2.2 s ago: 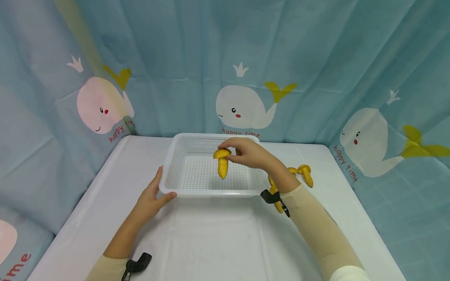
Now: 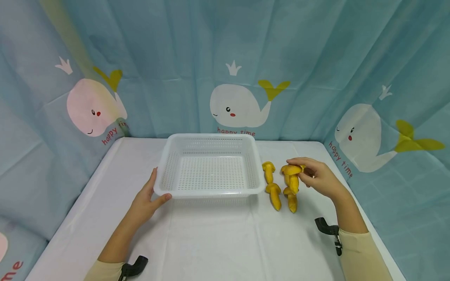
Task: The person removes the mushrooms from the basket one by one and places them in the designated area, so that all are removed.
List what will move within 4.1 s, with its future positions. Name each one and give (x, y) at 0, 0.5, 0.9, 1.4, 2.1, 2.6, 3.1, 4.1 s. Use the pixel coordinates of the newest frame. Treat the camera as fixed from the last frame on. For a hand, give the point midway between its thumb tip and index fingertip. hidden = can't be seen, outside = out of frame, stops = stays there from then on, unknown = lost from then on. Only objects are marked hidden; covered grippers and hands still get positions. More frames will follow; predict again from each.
yellow mushroom: (293, 179) (304, 184) (305, 187) (309, 190) (310, 193) (309, 195) stops
right hand: (291, 171) (301, 175) (303, 178) (306, 182) (307, 186) (306, 188) stops

